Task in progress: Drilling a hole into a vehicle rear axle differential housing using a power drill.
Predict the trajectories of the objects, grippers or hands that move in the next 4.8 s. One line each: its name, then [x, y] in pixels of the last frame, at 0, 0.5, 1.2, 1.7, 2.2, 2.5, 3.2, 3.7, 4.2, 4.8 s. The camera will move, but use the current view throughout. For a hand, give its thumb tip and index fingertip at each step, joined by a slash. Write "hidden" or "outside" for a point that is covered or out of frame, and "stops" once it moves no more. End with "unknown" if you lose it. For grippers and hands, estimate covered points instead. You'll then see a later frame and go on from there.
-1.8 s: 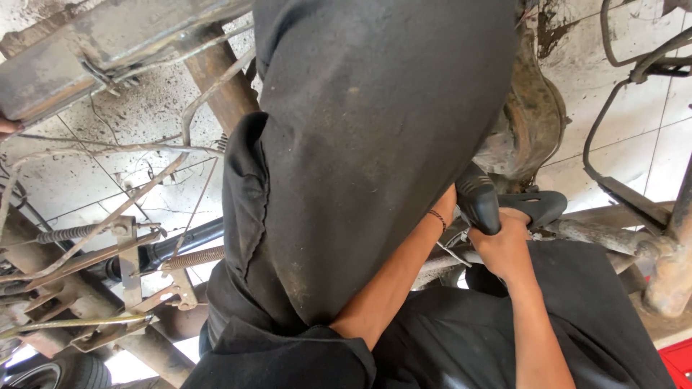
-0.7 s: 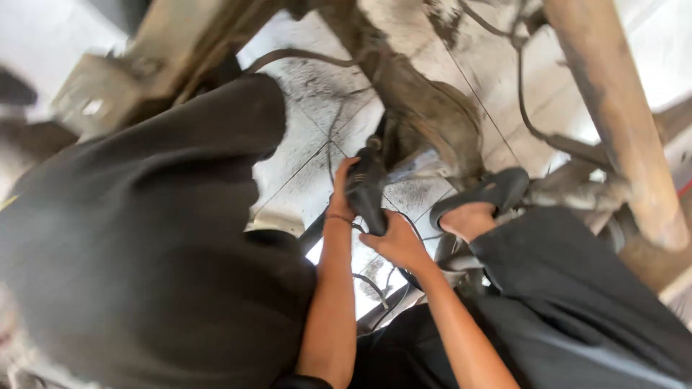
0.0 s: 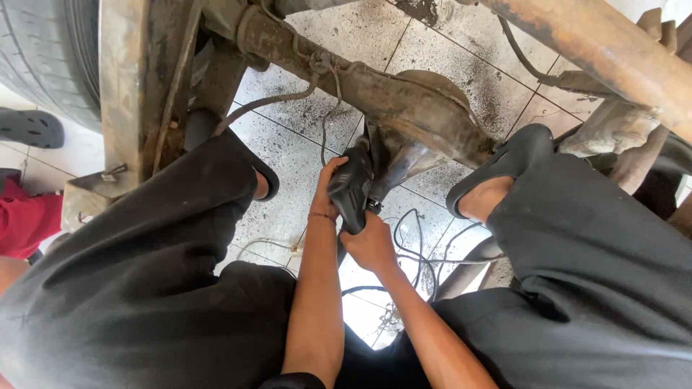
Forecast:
black corded power drill: [351, 187] [349, 183] [354, 184] [354, 179] [350, 181] [352, 188] [360, 192] [357, 196] [365, 192] [364, 195]
left hand: [342, 159]/[358, 162] [343, 153]/[359, 157] [351, 153]/[362, 162] [351, 150]/[362, 158] [348, 152]/[357, 159] [348, 158]/[357, 164] [358, 156]/[365, 162] [353, 163]/[358, 168] [365, 161]/[367, 167] [370, 162]/[359, 155]
right hand: [345, 233]/[354, 225] [346, 230]/[355, 223] [343, 227]/[352, 225] [339, 225]/[345, 220] [339, 227]/[343, 222] [339, 235]/[343, 235] [342, 232]/[348, 234] stops

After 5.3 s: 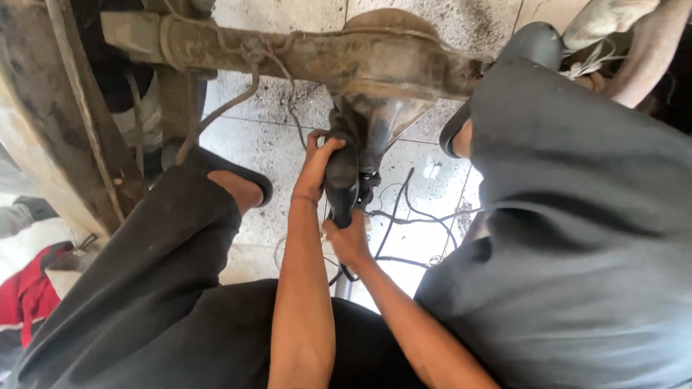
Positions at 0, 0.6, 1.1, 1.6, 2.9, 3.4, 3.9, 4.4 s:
black corded power drill: [342, 175] [334, 168] [330, 165] [322, 171] [316, 153] [311, 154] [310, 150] [311, 156]
left hand: [338, 143]/[328, 132] [332, 140]/[328, 125] [326, 134]/[336, 129] [312, 147]/[329, 138] [295, 141]/[298, 162] [294, 139]/[294, 162] [293, 135]/[294, 156] [295, 136]/[288, 151]
right hand: [326, 225]/[334, 219] [323, 219]/[331, 216] [321, 217]/[331, 208] [323, 237]/[325, 216] [297, 207]/[306, 214] [276, 207]/[285, 211] [278, 203]/[284, 207] [277, 196]/[280, 202]

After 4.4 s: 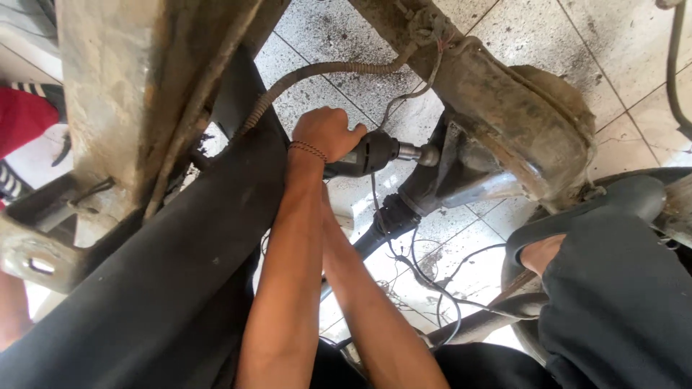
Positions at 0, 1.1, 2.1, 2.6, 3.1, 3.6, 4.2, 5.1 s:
black corded power drill: [365, 155] [368, 148] [379, 152] [387, 153] [390, 174] [383, 157] [387, 156] [387, 149]
left hand: [364, 128]/[340, 134] [362, 123]/[340, 138] [361, 135]/[356, 154] [364, 134]/[361, 152] [369, 152]/[363, 166] [358, 137]/[353, 155] [363, 139]/[355, 155] [359, 134]/[354, 150]
right hand: [300, 180]/[298, 184] [299, 186]/[298, 189] [335, 214]/[337, 215] [336, 214]/[342, 217] [335, 221]/[344, 218] [346, 219]/[350, 209] [345, 216]/[351, 217] [355, 214]/[358, 207]

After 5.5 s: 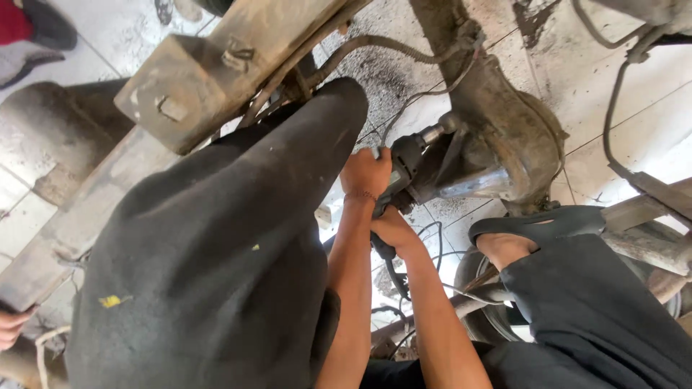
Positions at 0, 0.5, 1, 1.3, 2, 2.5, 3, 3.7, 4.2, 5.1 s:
black corded power drill: [401, 164] [404, 162] [405, 164] [405, 162] [405, 169] [405, 168] [405, 172] [408, 165] [407, 172] [412, 179]
left hand: [386, 144]/[374, 161] [385, 148]/[375, 165] [387, 146]/[378, 162] [386, 148]/[379, 165] [389, 150]/[378, 166] [391, 152]/[378, 167] [392, 152]/[378, 167] [397, 141]/[378, 155] [401, 144]/[378, 154] [406, 152]/[377, 160]

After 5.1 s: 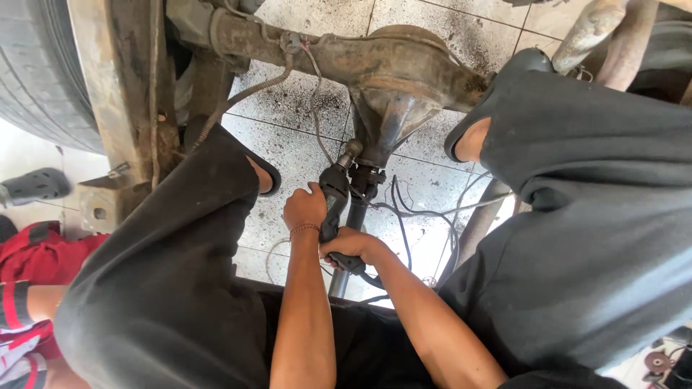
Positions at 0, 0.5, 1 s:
black corded power drill: [334, 194] [331, 193] [395, 183]
left hand: [311, 182]/[308, 200] [310, 180]/[301, 199] [335, 150]/[348, 180]
right hand: [320, 255]/[323, 257] [332, 264]/[348, 233] [389, 237]/[391, 232]

